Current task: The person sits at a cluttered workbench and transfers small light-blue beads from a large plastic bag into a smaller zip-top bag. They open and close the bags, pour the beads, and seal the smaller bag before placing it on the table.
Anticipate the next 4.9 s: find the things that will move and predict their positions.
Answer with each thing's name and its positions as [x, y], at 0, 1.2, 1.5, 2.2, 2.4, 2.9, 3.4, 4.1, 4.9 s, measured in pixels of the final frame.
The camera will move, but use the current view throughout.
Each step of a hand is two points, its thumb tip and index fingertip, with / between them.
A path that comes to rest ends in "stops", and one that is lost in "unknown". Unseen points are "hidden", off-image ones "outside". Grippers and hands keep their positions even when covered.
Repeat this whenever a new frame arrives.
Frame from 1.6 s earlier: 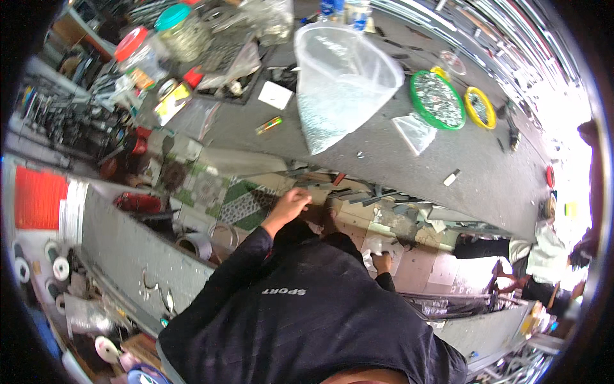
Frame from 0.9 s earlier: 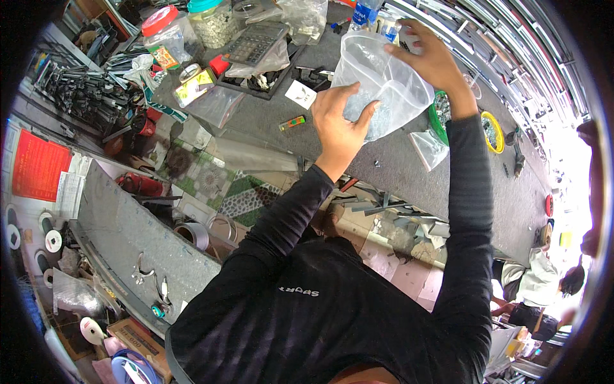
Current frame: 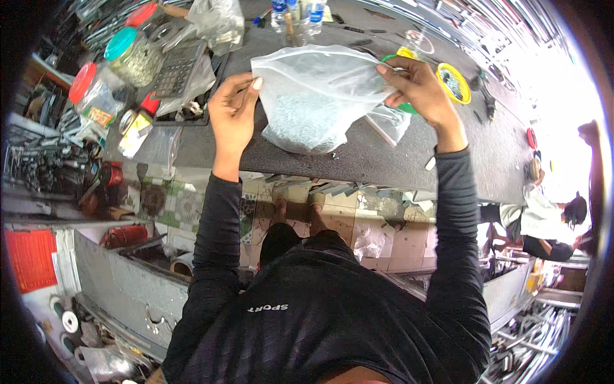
large clear zip-top bag of small light-blue pieces: [315, 99] [323, 97] [314, 101] [332, 98] [297, 86] [298, 82] [325, 114] [310, 112] [270, 100]
left hand: [260, 84]/[256, 76] [256, 68]/[254, 63] [254, 66]/[251, 63] [296, 63]/[285, 43] [368, 92]/[371, 77] [369, 84]/[368, 83] [355, 83]/[351, 73] [327, 78]/[323, 66] [245, 56]/[239, 51]
right hand: [379, 72]/[379, 70] [394, 94]/[397, 86] [393, 92]/[396, 80] [399, 94]/[403, 90] [399, 92]/[402, 89] [390, 92]/[393, 83] [386, 89]/[390, 81] [356, 90]/[357, 76] [313, 76]/[317, 68]

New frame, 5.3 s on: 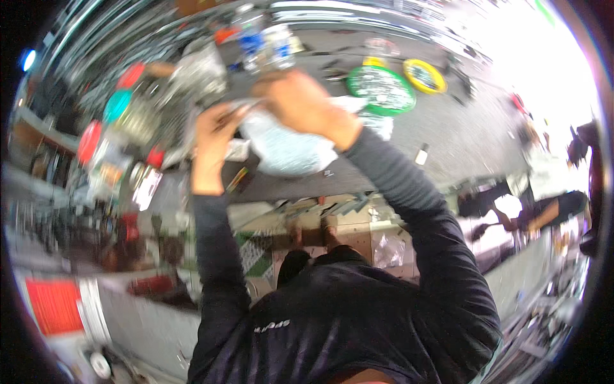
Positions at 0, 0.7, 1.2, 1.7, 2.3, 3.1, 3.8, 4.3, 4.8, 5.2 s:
large clear zip-top bag of small light-blue pieces: [288, 144] [279, 142] [279, 142] [284, 140] [288, 136] [288, 138] [285, 122] [288, 126] [288, 127] [291, 132]
left hand: [241, 115]/[240, 114] [247, 105]/[247, 102] [250, 105]/[250, 100] [270, 104]/[269, 99] [272, 108]/[270, 105] [271, 115]/[266, 106] [279, 132]/[271, 116] [279, 128]/[273, 115] [282, 126]/[278, 115] [279, 123]/[277, 115]
right hand: [264, 108]/[261, 98] [257, 104]/[260, 93] [262, 101]/[264, 89] [287, 101]/[288, 91] [296, 103]/[300, 95] [298, 111]/[298, 97] [309, 121]/[307, 107] [306, 118]/[306, 106] [306, 109]/[307, 101] [308, 114]/[308, 106]

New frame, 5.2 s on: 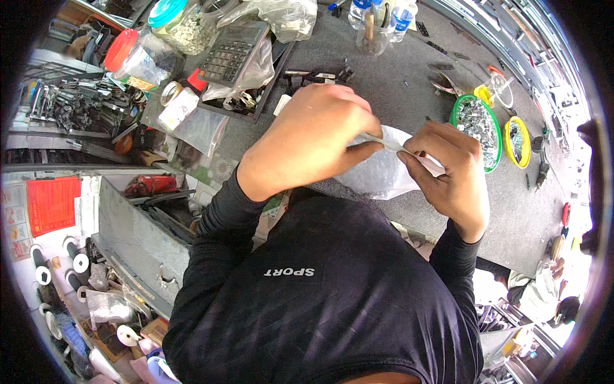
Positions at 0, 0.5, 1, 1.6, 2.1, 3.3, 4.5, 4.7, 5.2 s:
large clear zip-top bag of small light-blue pieces: [376, 169] [388, 178] [397, 183] [403, 183] [402, 184] [388, 172] [361, 163] [357, 164] [355, 156]
left hand: [368, 147]/[371, 137] [383, 151]/[380, 144] [400, 153]/[399, 148] [408, 160]/[411, 153] [413, 160]/[412, 153] [383, 144]/[380, 135] [348, 126]/[349, 117] [348, 131]/[348, 121] [345, 131]/[352, 113]
right hand: [406, 159]/[413, 152] [411, 158]/[417, 152] [423, 163]/[428, 156] [434, 168]/[440, 163] [436, 169]/[446, 167] [438, 162]/[446, 154] [379, 141]/[387, 131] [381, 144]/[389, 134] [362, 137]/[372, 125]

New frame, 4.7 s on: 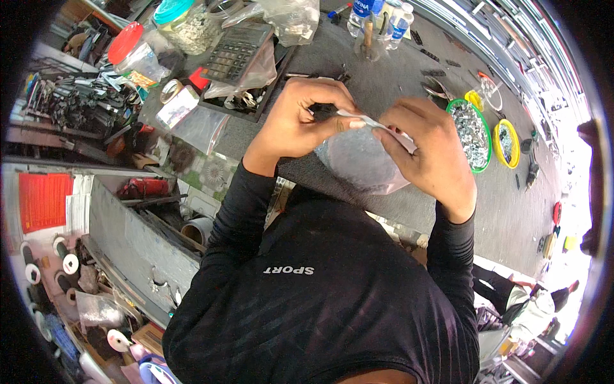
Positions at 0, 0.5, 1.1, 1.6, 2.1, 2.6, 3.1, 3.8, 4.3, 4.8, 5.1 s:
large clear zip-top bag of small light-blue pieces: [361, 156] [359, 148] [367, 155] [375, 108] [372, 122] [367, 115] [370, 115] [364, 118] [368, 113] [375, 119] [383, 123]
left hand: [352, 125]/[352, 116] [349, 125]/[356, 109] [342, 188]/[350, 141] [364, 142]/[355, 111] [349, 124]/[335, 101] [351, 146]/[338, 110] [350, 123]/[346, 104] [345, 133]/[317, 121] [355, 126]/[328, 123] [356, 130]/[342, 103] [385, 127]/[377, 90]
right hand: [383, 136]/[391, 127] [367, 129]/[376, 118] [360, 193]/[404, 164] [377, 134]/[391, 130] [398, 132]/[418, 130] [373, 145]/[400, 146] [389, 131]/[398, 145] [375, 138]/[391, 160] [376, 136]/[387, 151] [401, 136]/[416, 138] [407, 97]/[415, 90]

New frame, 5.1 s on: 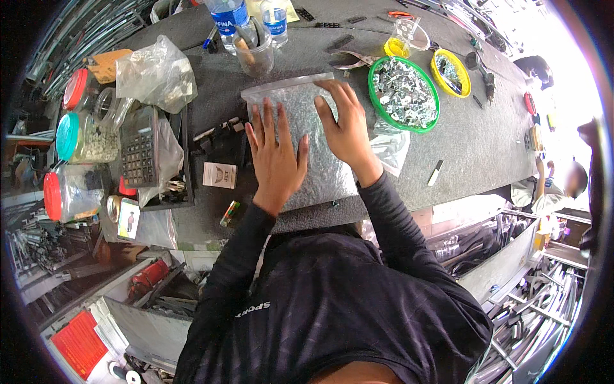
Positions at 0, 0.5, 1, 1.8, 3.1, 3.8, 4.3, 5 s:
large clear zip-top bag of small light-blue pieces: [305, 142] [303, 142] [301, 144] [294, 147] [298, 138] [308, 155] [301, 152] [294, 142]
left hand: [310, 142]/[283, 109] [312, 143]/[280, 113] [317, 157]/[290, 125] [304, 178]/[272, 148] [276, 176]/[260, 150] [281, 183]/[267, 149] [296, 108]/[291, 80] [235, 129]/[230, 84]
right hand: [317, 103]/[322, 88] [280, 86]/[284, 73] [288, 88]/[288, 83] [265, 118]/[283, 80] [320, 139]/[340, 154] [325, 119]/[346, 113] [301, 134]/[316, 112] [287, 134]/[300, 111]

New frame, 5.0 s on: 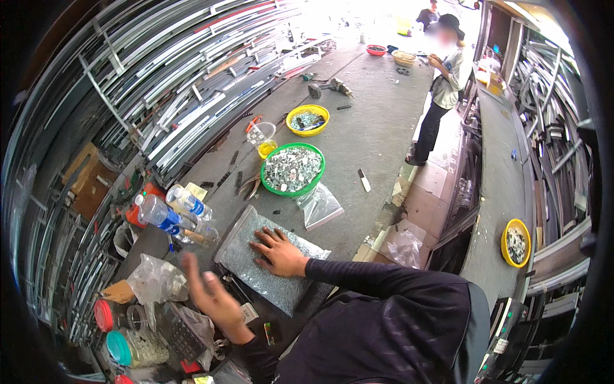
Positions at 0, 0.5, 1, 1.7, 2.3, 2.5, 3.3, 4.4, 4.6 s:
large clear zip-top bag of small light-blue pieces: [266, 261] [265, 253] [258, 254] [258, 260] [261, 258] [261, 258] [267, 261] [278, 257] [278, 256]
left hand: [212, 273]/[194, 255] [283, 275]/[264, 265] [294, 272]/[270, 263] [311, 279]/[271, 270] [308, 280]/[277, 267] [305, 279]/[277, 267] [220, 267]/[212, 259] [294, 317]/[279, 315] [306, 343]/[299, 343]
right hand: [259, 260]/[253, 242] [263, 254]/[261, 242] [272, 249]/[261, 234] [271, 253]/[257, 237] [289, 260]/[275, 244] [310, 272]/[287, 254] [272, 211]/[270, 201] [229, 237]/[228, 231] [230, 237]/[229, 231]

